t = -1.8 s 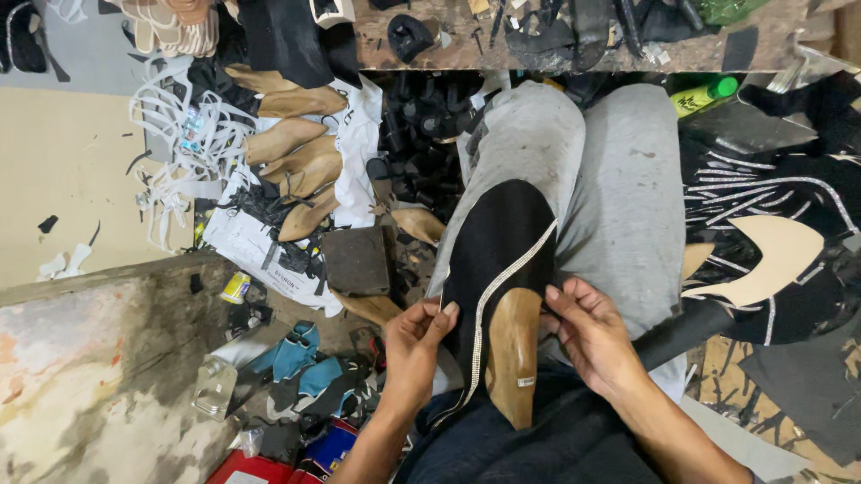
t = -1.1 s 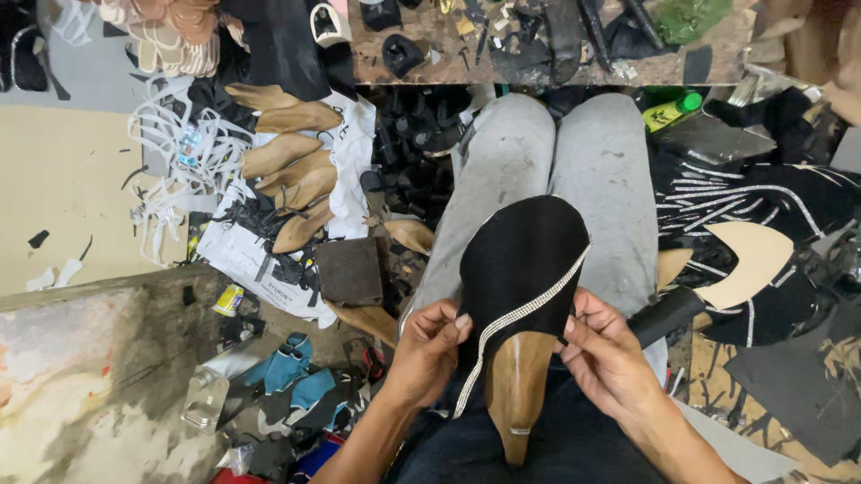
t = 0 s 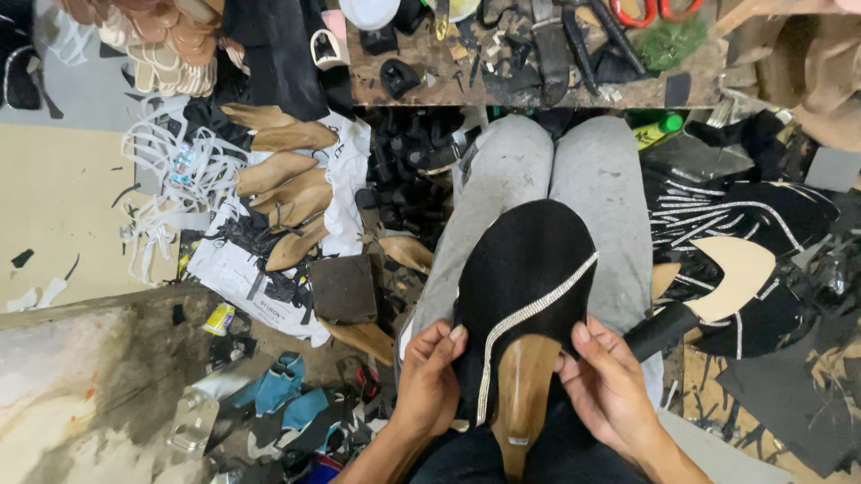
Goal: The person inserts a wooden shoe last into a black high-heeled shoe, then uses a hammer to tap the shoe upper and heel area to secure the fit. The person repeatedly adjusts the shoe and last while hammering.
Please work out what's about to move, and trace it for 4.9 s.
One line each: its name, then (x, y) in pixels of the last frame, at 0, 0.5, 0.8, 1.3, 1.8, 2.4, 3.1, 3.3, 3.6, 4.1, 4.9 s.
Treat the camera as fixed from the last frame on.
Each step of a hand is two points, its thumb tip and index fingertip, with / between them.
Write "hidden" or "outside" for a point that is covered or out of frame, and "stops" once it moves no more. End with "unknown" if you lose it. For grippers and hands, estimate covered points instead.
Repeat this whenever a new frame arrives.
black rhinestone-trimmed shoe on wooden last: (523, 323) (520, 322) (522, 325) (503, 331) (442, 356) (442, 378) (551, 363) (624, 381) (620, 389) (616, 392) (613, 381)
left hand: (458, 336)/(456, 348) (454, 333)/(454, 348) (456, 334)/(453, 346) (461, 331)/(465, 338) (435, 355)/(455, 352) (453, 328)/(467, 322) (485, 342)/(484, 346) (523, 371)/(525, 368) (551, 381)/(549, 378) (543, 392)/(545, 396) (564, 400)/(564, 356)
right hand: (581, 327)/(553, 313) (576, 322)/(556, 321) (577, 325)/(552, 316) (561, 330)/(555, 330) (523, 348)/(520, 344) (541, 369)/(500, 309) (682, 313)/(598, 231) (761, 265)/(702, 294) (731, 266)/(706, 308) (732, 263)/(703, 305) (727, 237)/(686, 288)

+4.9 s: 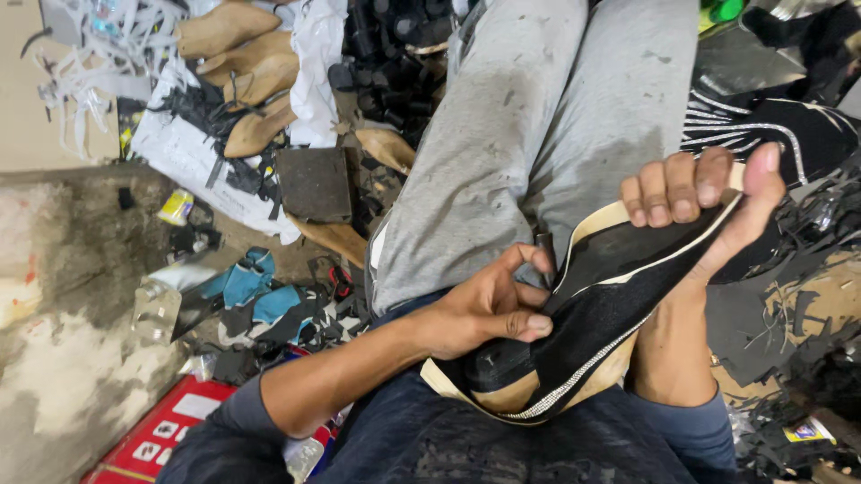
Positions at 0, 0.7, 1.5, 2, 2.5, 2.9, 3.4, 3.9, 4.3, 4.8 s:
black rhinestone-trimmed shoe on wooden last: (599, 309) (539, 230) (536, 260) (535, 300) outside outside outside outside outside (597, 58)
left hand: (545, 326)/(550, 280) (459, 184)/(566, 209) (516, 151)/(512, 161) (508, 222)/(593, 191) outside outside outside outside outside (619, 71)/outside
right hand: (770, 159)/(703, 216) (603, 119)/(599, 93) (588, 138)/(591, 127) (588, 196)/(579, 146) outside outside outside outside (712, 129)/(682, 109) (681, 153)/(692, 150)

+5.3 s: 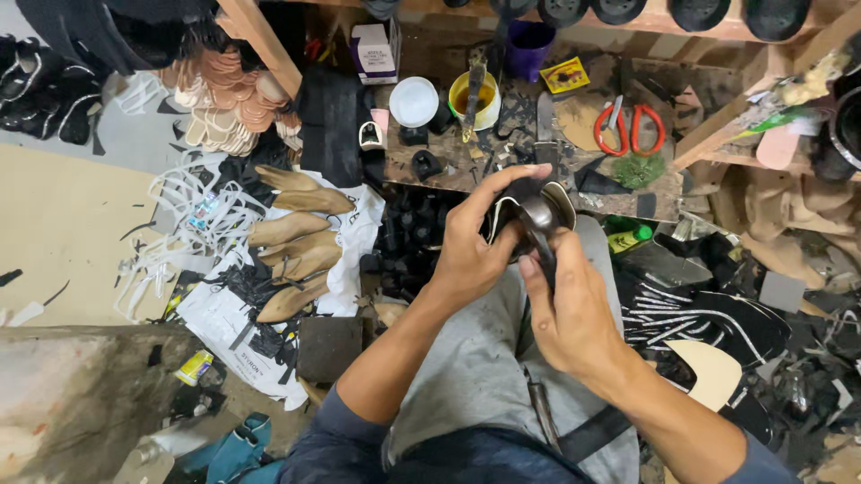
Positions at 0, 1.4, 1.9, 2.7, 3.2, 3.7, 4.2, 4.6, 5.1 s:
black rhinestone-trimmed shoe on wooden last: (525, 218) (537, 317) (528, 317) (518, 216) (568, 205) (542, 248) (544, 251) (541, 248) (534, 212)
black metal lasting pincers: (543, 245) (601, 298) (557, 364) (516, 420) (542, 394) (628, 289) (613, 281) (629, 303) (653, 312)
left hand: (519, 220)/(530, 169) (544, 297)/(545, 266) (527, 299)/(527, 267) (455, 205)/(561, 225) (555, 254)/(550, 174) (569, 249)/(583, 212) (574, 251)/(590, 215) (590, 241)/(593, 213) (508, 212)/(477, 178)
right hand: (525, 257)/(540, 241) (592, 311)/(598, 301) (562, 378)/(544, 363) (536, 365)/(571, 309) (514, 389)/(519, 374) (608, 308)/(608, 295) (586, 294)/(604, 290) (602, 319)/(612, 319) (626, 310)/(622, 309)

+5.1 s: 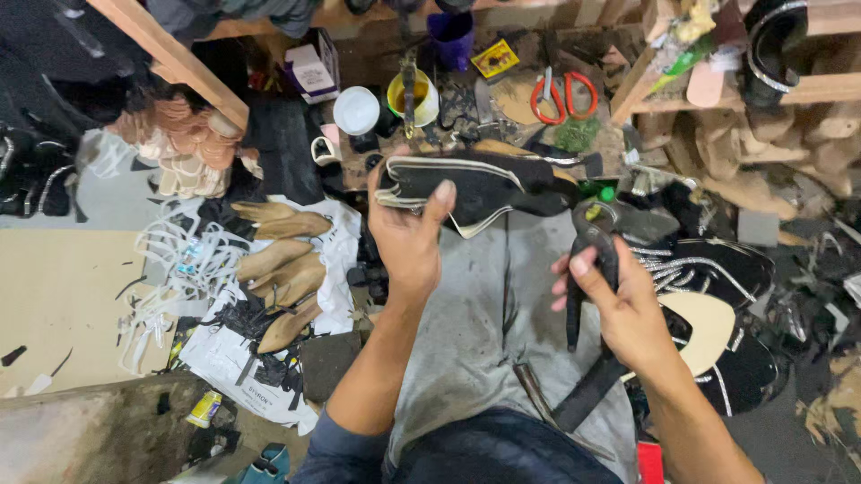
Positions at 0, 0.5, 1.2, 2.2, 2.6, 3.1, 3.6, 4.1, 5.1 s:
black rhinestone-trimmed shoe on wooden last: (474, 188) (503, 225) (505, 224) (513, 229) (518, 224) (519, 220) (526, 221) (528, 219) (520, 229)
black metal lasting pincers: (592, 258) (499, 310) (495, 293) (507, 309) (512, 295) (512, 281) (514, 280) (496, 402) (496, 402)
cobbler's hammer with black handle: (587, 393) (587, 393) (587, 393) (587, 393) (587, 393) (587, 393) (587, 393) (601, 387) (504, 304)
left hand: (449, 193)/(415, 167) (459, 279)/(460, 248) (464, 266)/(468, 232) (469, 270)/(476, 240) (482, 260)/(488, 225) (486, 249)/(492, 214) (493, 244)/(499, 208) (507, 247)/(500, 208) (492, 278)/(486, 228)
right hand: (579, 264)/(577, 265) (489, 324)/(489, 309) (488, 302)/(505, 298) (502, 302)/(520, 293) (514, 301)/(526, 293) (519, 295)/(528, 280) (510, 294)/(524, 283) (577, 407)/(547, 375) (513, 330)/(521, 300)

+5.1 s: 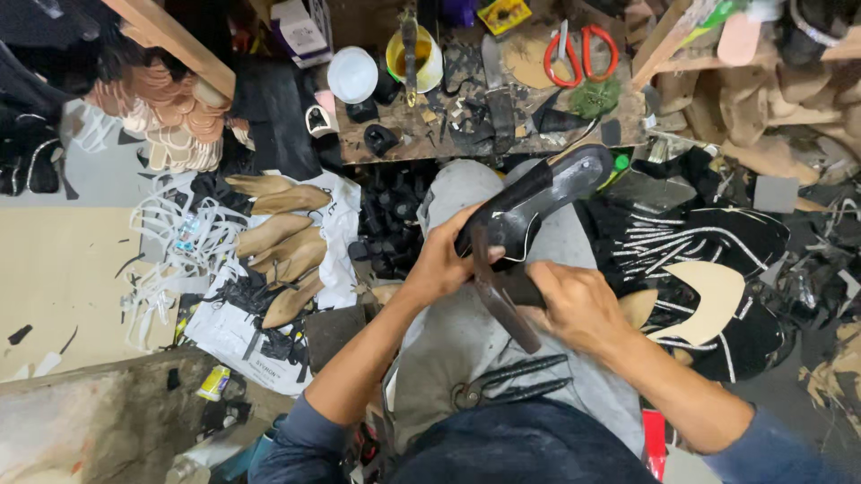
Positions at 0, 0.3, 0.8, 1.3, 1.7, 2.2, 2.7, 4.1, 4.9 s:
black rhinestone-trimmed shoe on wooden last: (531, 204) (526, 204) (521, 215) (519, 209) (477, 173) (528, 194) (516, 201) (524, 191) (527, 195)
black metal lasting pincers: (504, 383) (504, 383) (504, 383) (504, 383) (504, 383) (501, 383) (522, 348) (578, 218) (591, 215)
cobbler's hammer with black handle: (518, 289) (524, 277) (591, 223) (601, 230) (584, 397) (614, 378) stops
left hand: (501, 256)/(495, 203) (497, 254)/(494, 210) (493, 256)/(489, 211) (494, 254)/(490, 211) (479, 187)/(473, 107) (519, 235)/(535, 152) (517, 235)/(500, 169) (539, 206)/(540, 159) (558, 190)/(558, 160)
right hand: (523, 310)/(533, 279) (522, 303)/(533, 277) (564, 246)/(571, 260) (569, 241)/(582, 227) (591, 377)/(601, 364) (490, 394)/(491, 362) (497, 344)/(499, 327) (590, 247)/(590, 232) (569, 242)/(583, 230)

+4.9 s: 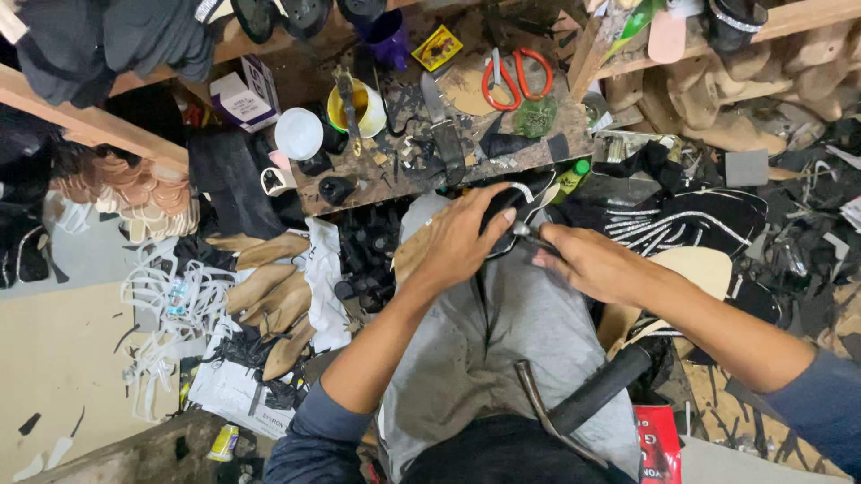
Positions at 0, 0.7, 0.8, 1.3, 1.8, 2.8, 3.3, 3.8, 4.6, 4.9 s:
black rhinestone-trimmed shoe on wooden last: (482, 226) (485, 235) (493, 227) (482, 222) (476, 223) (476, 221) (487, 222) (470, 236) (456, 280) (450, 270)
black metal lasting pincers: (541, 242) (496, 374) stops
cobbler's hammer with black handle: (592, 395) (608, 421) (628, 364) (594, 234) (538, 252) (552, 244) (585, 234) (594, 382) (609, 409) (609, 409)
left hand: (510, 217)/(506, 186) (481, 277)/(481, 205) (476, 268)/(481, 202) (468, 247)/(468, 206) (470, 251)/(470, 186) (463, 255)/(460, 208) (460, 255)/(460, 210) (484, 253)/(520, 201) (332, 204)/(456, 179) (353, 209)/(442, 189)
right hand: (535, 263)/(547, 248) (654, 411)/(612, 383) (664, 383)/(642, 350) (554, 255)/(560, 259) (518, 266)/(526, 255) (524, 258)/(529, 261) (552, 248)/(551, 266) (608, 384)/(606, 359) (485, 375)/(516, 323) (475, 390)/(501, 309)

